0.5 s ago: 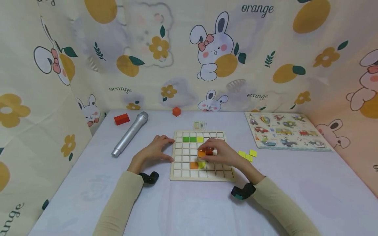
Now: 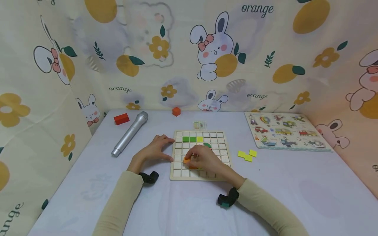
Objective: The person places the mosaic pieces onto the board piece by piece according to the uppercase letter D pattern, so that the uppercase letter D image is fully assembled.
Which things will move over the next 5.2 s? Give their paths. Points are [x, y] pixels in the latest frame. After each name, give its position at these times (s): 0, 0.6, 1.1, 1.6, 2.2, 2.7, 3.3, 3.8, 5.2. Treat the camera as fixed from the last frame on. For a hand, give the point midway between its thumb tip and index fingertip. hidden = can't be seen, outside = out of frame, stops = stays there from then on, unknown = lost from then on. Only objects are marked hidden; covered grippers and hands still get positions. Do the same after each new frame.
yellow square tile: [242, 154] [242, 154] [242, 154] [242, 154] [242, 154] [241, 154] [235, 151] [207, 145] [186, 158]
right hand: [189, 161] [188, 167] [187, 165] [212, 149] [241, 146] [242, 155] [238, 151] [209, 146] [188, 158]

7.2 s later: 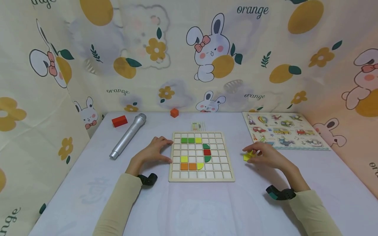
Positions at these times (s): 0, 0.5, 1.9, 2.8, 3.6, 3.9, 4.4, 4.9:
yellow square tile: [247, 157] [247, 158] [188, 154] [184, 153] stops
right hand: [249, 156] [249, 159] [191, 154] [188, 152] [219, 145] [238, 146] [252, 148] [254, 153]

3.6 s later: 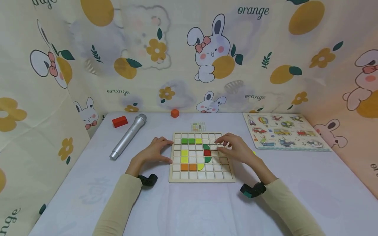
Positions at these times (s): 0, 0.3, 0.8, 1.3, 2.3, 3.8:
yellow square tile: [254, 153] [254, 153] [254, 153] [252, 153] [212, 142] [185, 147]
right hand: [220, 146] [239, 147] [252, 149] [254, 154] [215, 143] [188, 148]

